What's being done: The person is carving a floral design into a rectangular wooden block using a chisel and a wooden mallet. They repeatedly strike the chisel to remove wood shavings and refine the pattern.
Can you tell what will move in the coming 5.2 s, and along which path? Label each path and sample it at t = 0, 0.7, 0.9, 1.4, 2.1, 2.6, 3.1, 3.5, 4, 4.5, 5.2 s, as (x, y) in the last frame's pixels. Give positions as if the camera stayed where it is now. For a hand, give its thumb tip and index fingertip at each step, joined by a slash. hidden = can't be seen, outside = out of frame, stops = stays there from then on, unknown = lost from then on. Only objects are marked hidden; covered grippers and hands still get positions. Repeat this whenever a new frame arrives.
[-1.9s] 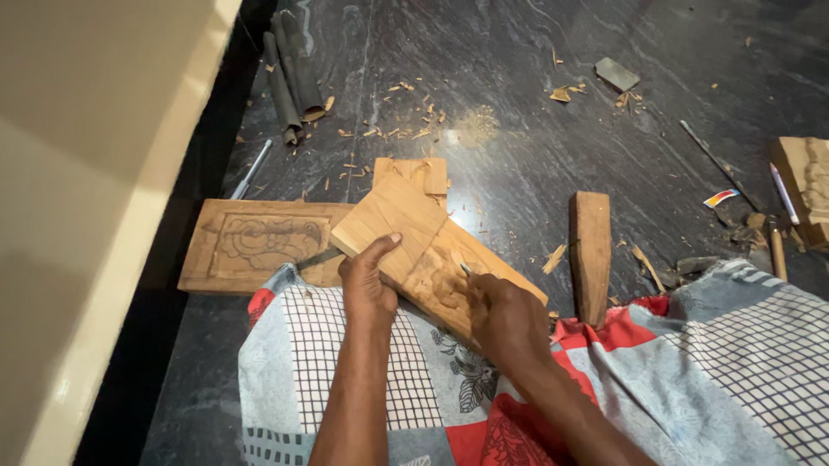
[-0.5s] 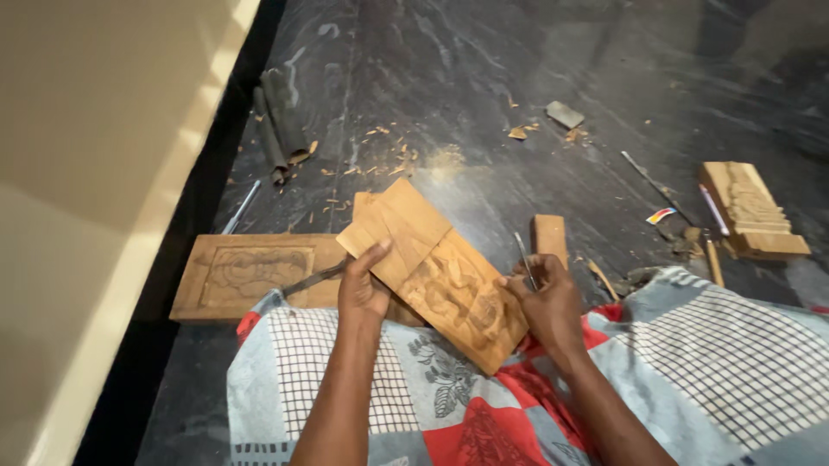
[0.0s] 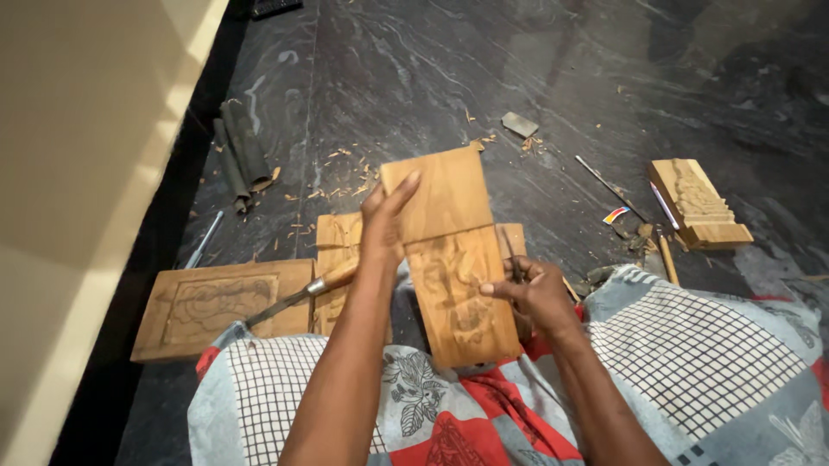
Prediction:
light wooden block with floral carving and plain end: (451, 256) (430, 265) (424, 267) (431, 270) stops
small chisel with dark handle: (513, 259) (466, 272) (460, 276) (524, 254) (472, 233) (443, 221) (456, 225) (457, 229) (460, 231) stops
brown wooden mallet: (516, 264) (516, 264) (516, 264) (516, 264) (529, 283) (521, 275) (524, 277) (539, 267) (544, 175) (523, 191) (528, 196)
left hand: (413, 180)/(412, 169) (465, 325)/(429, 287) (457, 325)/(425, 293) (526, 305)/(507, 228) (515, 226)/(506, 200) (449, 218)/(451, 200) (456, 233)/(461, 232) (455, 237)/(460, 236) (456, 239)/(462, 239) stops
right hand: (485, 287)/(491, 271) (459, 280)/(469, 291) (458, 287)/(468, 295) (523, 263)/(522, 245) (521, 291)/(540, 266) (508, 288)/(533, 261) (511, 290)/(538, 266) (538, 269)/(538, 263) (543, 210)/(554, 172) (524, 225)/(531, 179) (531, 231)/(537, 190)

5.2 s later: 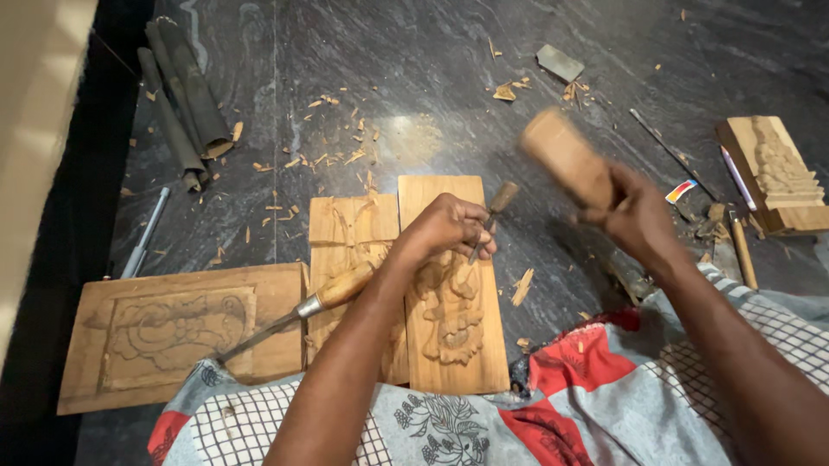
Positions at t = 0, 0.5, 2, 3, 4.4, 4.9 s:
brown wooden mallet: (583, 175) (592, 162) (565, 200) (573, 189) (600, 157) (573, 165)
right hand: (579, 220)/(591, 163) (579, 212)/(588, 160) (562, 233)/(570, 178) (564, 234)/(576, 177) (575, 209)/(602, 147) (558, 220)/(576, 161)

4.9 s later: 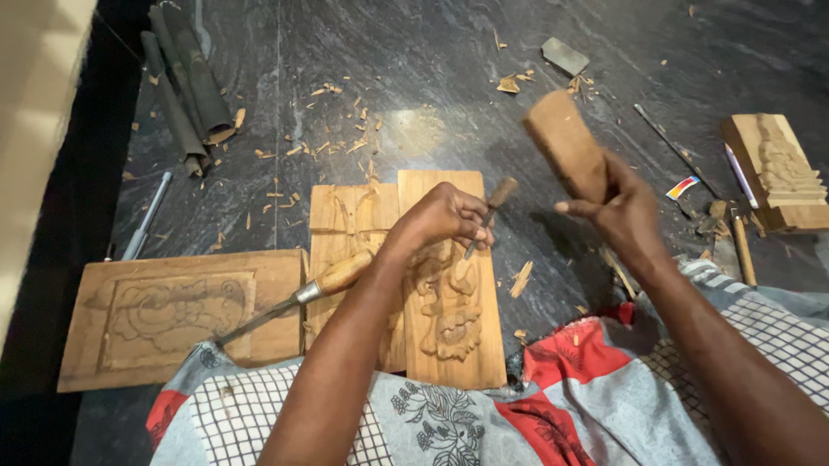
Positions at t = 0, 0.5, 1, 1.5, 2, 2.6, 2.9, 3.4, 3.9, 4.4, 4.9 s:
small chisel with dark handle: (487, 217) (488, 220) (488, 223) (486, 232) (474, 201) (480, 217) (481, 226) (488, 223) (488, 220) (490, 224) (494, 225)
brown wooden mallet: (578, 162) (576, 167) (577, 169) (560, 199) (605, 166) (608, 157) (605, 156) (595, 151) (601, 148) (580, 166) (571, 186)
left hand: (481, 233)/(490, 228) (480, 237)/(489, 230) (478, 241)/(487, 236) (478, 245)/(487, 239) (472, 217)/(479, 209) (472, 228)/(482, 221) (472, 238)/(484, 231) (479, 236)/(492, 231) (478, 234)/(490, 228) (477, 238)/(492, 232) (482, 246)/(494, 241)
right hand: (561, 218)/(581, 158) (556, 220)/(578, 165) (559, 221)/(579, 164) (562, 230)/(573, 172) (584, 212)/(602, 164) (586, 204)/(608, 150) (585, 204)/(607, 151) (577, 201)/(609, 134) (581, 200)/(615, 132) (568, 219)/(592, 155) (558, 237)/(580, 180)

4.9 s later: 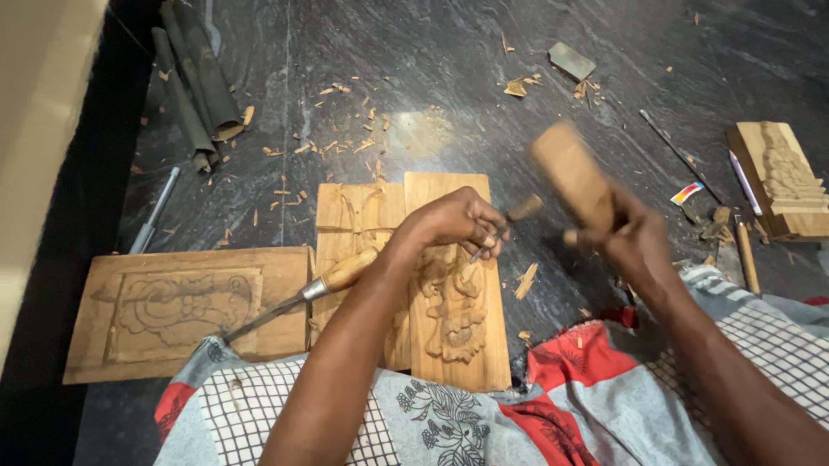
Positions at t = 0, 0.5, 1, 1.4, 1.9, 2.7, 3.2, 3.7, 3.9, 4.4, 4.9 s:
small chisel with dark handle: (504, 225) (501, 236) (496, 228) (487, 207) (495, 218) (501, 224) (498, 224) (490, 223) (484, 220) stops
brown wooden mallet: (582, 188) (571, 207) (565, 186) (604, 156) (610, 151) (587, 179) (560, 186) (566, 171) (553, 177) (565, 152) (559, 161)
left hand: (491, 245)/(503, 241) (493, 251)/(504, 245) (486, 242)/(496, 237) (480, 218)/(490, 208) (484, 234)/(498, 226) (490, 244)/(502, 237) (488, 240)/(498, 234) (484, 234)/(493, 229) (475, 235)/(484, 233) (474, 239)/(483, 232) (473, 242)/(483, 235)
right hand: (568, 238)/(591, 182) (565, 246)/(585, 193) (566, 225)/(581, 165) (583, 205)/(612, 151) (585, 202)/(623, 142) (573, 231)/(598, 177) (562, 224)/(581, 169) (562, 213)/(580, 153) (560, 218)/(577, 158) (559, 210)/(574, 153) (548, 213)/(569, 151)

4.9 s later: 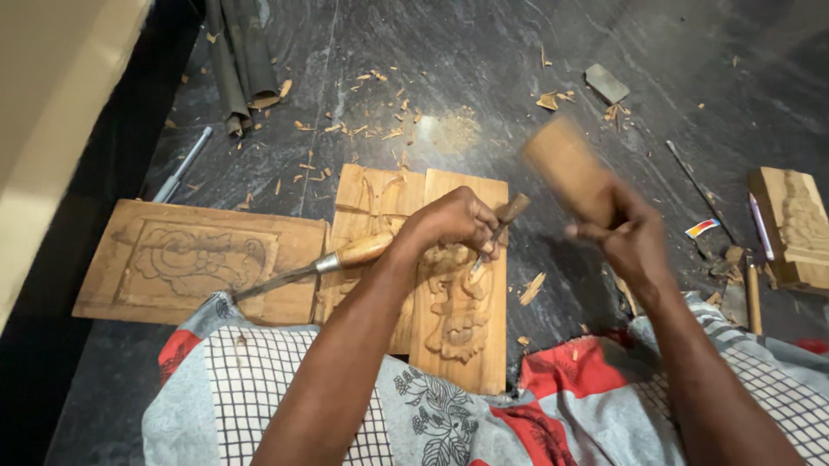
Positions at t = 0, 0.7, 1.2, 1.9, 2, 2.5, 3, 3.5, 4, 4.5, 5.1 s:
small chisel with dark handle: (499, 230) (491, 235) (485, 235) (478, 244) (481, 249) (476, 214) (497, 225) (510, 229) (510, 233) (510, 239) (511, 243)
brown wooden mallet: (582, 181) (561, 200) (566, 184) (576, 178) (565, 203) (686, 198) (657, 196) (622, 162) (591, 177) (575, 197) (598, 182)
left hand: (486, 248)/(497, 243) (483, 245)/(490, 245) (480, 252)/(486, 246) (482, 258)/(485, 251) (488, 262)/(484, 260) (479, 223)/(485, 214) (489, 240)/(499, 234) (502, 245)/(513, 239) (501, 251)/(511, 243) (499, 256)/(509, 248) (496, 263)/(507, 258)
right hand: (564, 230)/(593, 173) (574, 233)/(583, 184) (568, 233)/(584, 174) (576, 234)/(589, 169) (580, 238)/(593, 173) (655, 251)/(689, 206) (631, 243)/(661, 197) (613, 218)/(639, 162) (585, 226)/(606, 170) (582, 236)/(599, 185) (580, 237)/(603, 183)

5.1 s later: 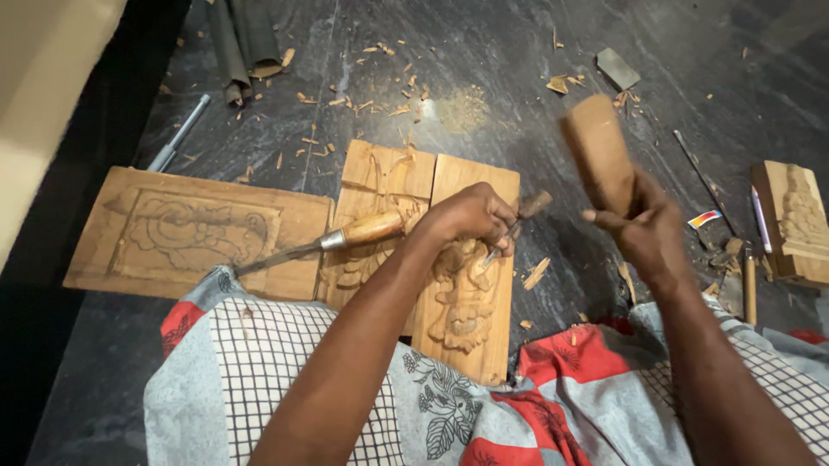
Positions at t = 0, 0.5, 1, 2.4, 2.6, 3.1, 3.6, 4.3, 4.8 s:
small chisel with dark handle: (514, 227) (515, 215) (515, 215) (518, 226) (518, 228) (519, 232) (503, 202) (510, 214) (516, 222)
brown wooden mallet: (605, 167) (655, 166) (649, 164) (615, 162) (597, 174) (615, 175) (662, 172) (638, 166) (611, 163)
left hand: (499, 246)/(509, 241) (502, 235)/(512, 230) (505, 234)/(514, 225) (506, 246)/(516, 238) (505, 245)/(516, 238) (501, 250)/(512, 245) (496, 214)/(503, 208) (500, 230)/(511, 223) (504, 240)/(515, 233)
right hand: (584, 221)/(609, 168) (621, 221)/(655, 179) (620, 217)/(661, 171) (598, 218)/(621, 171) (592, 223)/(616, 169) (597, 232)/(621, 184) (629, 218)/(656, 184) (611, 215)/(645, 173) (602, 211)/(643, 155)

